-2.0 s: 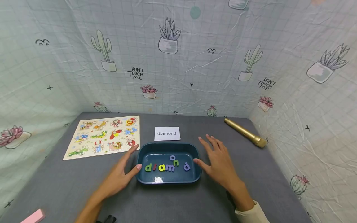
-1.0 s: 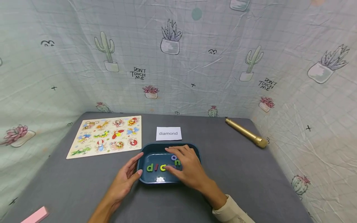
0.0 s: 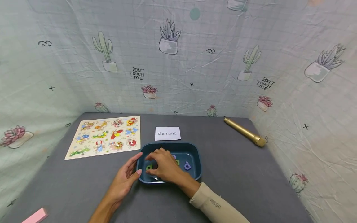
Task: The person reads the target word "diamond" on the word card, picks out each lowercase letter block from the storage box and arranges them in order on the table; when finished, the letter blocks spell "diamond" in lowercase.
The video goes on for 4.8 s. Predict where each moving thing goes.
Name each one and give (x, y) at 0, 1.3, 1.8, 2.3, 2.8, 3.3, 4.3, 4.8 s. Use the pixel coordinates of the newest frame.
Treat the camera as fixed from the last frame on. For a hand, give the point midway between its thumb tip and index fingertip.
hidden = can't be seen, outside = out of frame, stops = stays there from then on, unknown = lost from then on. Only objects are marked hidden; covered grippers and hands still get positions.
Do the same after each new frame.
green letter d: (149, 168) (149, 167) (148, 161) (158, 159) (174, 154) (190, 149) (207, 150) (209, 155)
right hand: (144, 166) (146, 169) (146, 162) (157, 160) (173, 156) (189, 150) (207, 151) (209, 155)

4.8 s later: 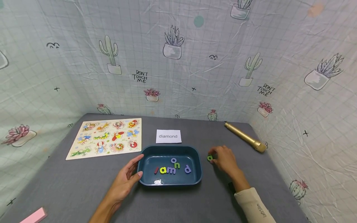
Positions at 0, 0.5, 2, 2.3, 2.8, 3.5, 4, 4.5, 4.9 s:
right hand: (209, 159) (209, 157) (171, 165) (164, 167) (155, 167) (154, 173) (154, 177) (155, 175) (154, 169)

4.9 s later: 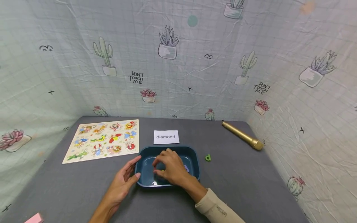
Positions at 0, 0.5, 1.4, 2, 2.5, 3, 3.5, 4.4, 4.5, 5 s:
red letter i: (155, 168) (159, 165) (184, 157) (201, 155) (213, 153) (214, 156) stops
right hand: (152, 170) (157, 167) (182, 158) (200, 156) (211, 155) (212, 157) (212, 159) (213, 160) (213, 160) (211, 155)

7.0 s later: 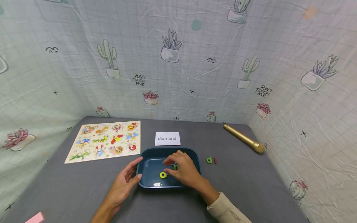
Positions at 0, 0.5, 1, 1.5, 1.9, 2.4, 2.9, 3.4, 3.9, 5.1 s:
yellow letter a: (163, 175) (163, 175) (163, 175) (163, 175) (163, 170) (165, 162) (178, 159) (191, 157) (201, 156) (226, 158)
right hand: (162, 169) (160, 173) (161, 178) (161, 177) (161, 172) (164, 164) (176, 161) (189, 159) (200, 158) (226, 160)

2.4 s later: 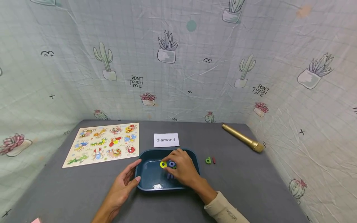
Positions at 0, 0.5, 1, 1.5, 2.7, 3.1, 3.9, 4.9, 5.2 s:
yellow letter a: (163, 164) (176, 161) (189, 158) (200, 157) (225, 158) (225, 160) (220, 159) stops
right hand: (162, 166) (175, 163) (188, 160) (199, 159) (225, 160) (224, 161) (219, 161) (216, 154) (209, 153)

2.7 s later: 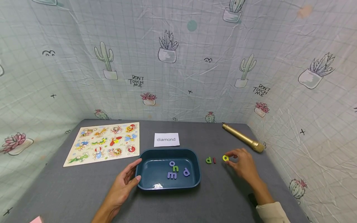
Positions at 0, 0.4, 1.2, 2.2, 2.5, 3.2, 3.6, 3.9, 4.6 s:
right hand: (225, 160) (225, 161) (220, 161) (216, 154) (209, 153) (191, 158) (180, 162) (172, 165) (167, 169)

